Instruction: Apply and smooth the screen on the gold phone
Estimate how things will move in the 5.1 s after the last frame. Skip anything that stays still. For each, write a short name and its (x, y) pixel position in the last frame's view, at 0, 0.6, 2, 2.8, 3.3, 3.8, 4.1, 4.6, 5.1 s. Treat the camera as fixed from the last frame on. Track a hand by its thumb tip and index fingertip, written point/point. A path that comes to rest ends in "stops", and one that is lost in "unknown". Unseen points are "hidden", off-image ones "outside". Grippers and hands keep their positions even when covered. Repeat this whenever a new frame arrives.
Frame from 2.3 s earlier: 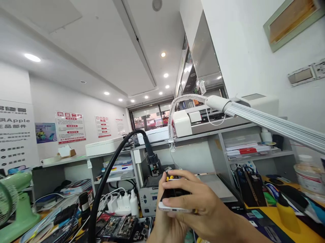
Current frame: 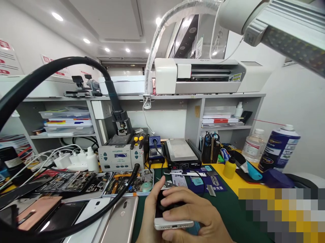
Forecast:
left hand: (164, 196)/(159, 182) (164, 183)/(164, 182) (169, 191)/(162, 180) (171, 186)/(169, 183) (170, 198)/(163, 183) (170, 204)/(164, 182) (170, 204)/(164, 183) (170, 202)/(163, 183) (172, 197)/(167, 181)
right hand: (164, 238)/(162, 219) (165, 238)/(161, 219) outside/(170, 230) unknown

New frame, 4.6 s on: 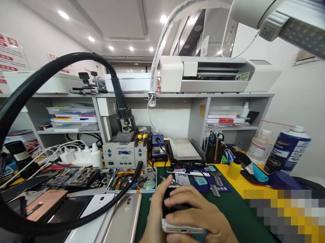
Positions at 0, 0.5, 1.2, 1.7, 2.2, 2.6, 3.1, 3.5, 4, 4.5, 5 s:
gold smartphone with white bezel: (179, 208) (180, 209) (180, 209) (162, 187) (170, 194) (172, 200) (174, 202) (182, 210) (195, 200) (200, 204) (199, 204)
left hand: (175, 201)/(167, 181) (177, 195)/(172, 180) (172, 192)/(169, 179) (159, 162)/(171, 169) (165, 162)/(172, 166) (168, 169)/(172, 173) (171, 173)/(172, 179) unknown
right hand: (170, 238)/(166, 221) outside/(165, 219) outside/(167, 213) (188, 203)/(182, 178) (171, 201)/(164, 230) (174, 209)/outside (175, 199)/outside (184, 177)/(166, 209) (193, 171)/(181, 188) (192, 173)/(180, 182) (192, 175)/(183, 183)

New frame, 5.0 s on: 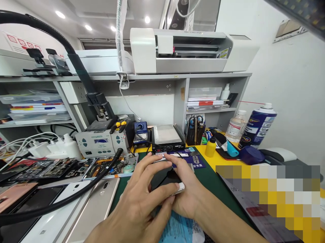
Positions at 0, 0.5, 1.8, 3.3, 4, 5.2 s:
left hand: (164, 195)/(182, 189) (165, 193)/(181, 191) (161, 190)/(167, 190) (159, 190)/(164, 193) (160, 190)/(165, 192) (161, 192)/(176, 191)

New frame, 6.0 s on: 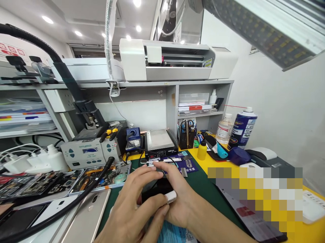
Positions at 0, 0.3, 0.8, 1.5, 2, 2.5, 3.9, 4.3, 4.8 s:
gold smartphone with white bezel: (156, 188) (156, 189) (156, 190) (156, 191) (156, 191) (156, 191) (159, 186) (159, 187) (158, 176)
left hand: (155, 200)/(168, 201) (157, 199)/(169, 199) (157, 199)/(169, 202) (158, 200)/(168, 202) (156, 201)/(168, 203) (158, 201)/(167, 204) (151, 201)/(155, 207) (152, 201)/(157, 200) (158, 200)/(160, 198)
right hand: (154, 164)/(148, 174) (154, 164)/(149, 174) (153, 164)/(149, 173) (153, 164)/(149, 173) (153, 164)/(147, 172) (153, 164)/(146, 171) (156, 161)/(146, 170) (155, 161)/(145, 171) (160, 152)/(149, 164)

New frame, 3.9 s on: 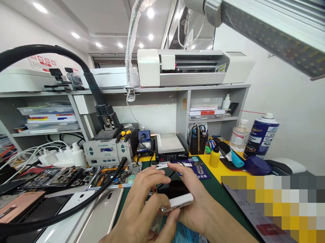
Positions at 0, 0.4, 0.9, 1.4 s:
gold smartphone with white bezel: (172, 190) (173, 190) (172, 180) (177, 191)
left hand: (165, 204)/(170, 209) (166, 204)/(172, 203) (172, 204)/(175, 201) (172, 208)/(176, 205)
right hand: (169, 164)/(159, 173) (168, 164)/(158, 173) (172, 156)/(163, 166) (174, 160)/(162, 166)

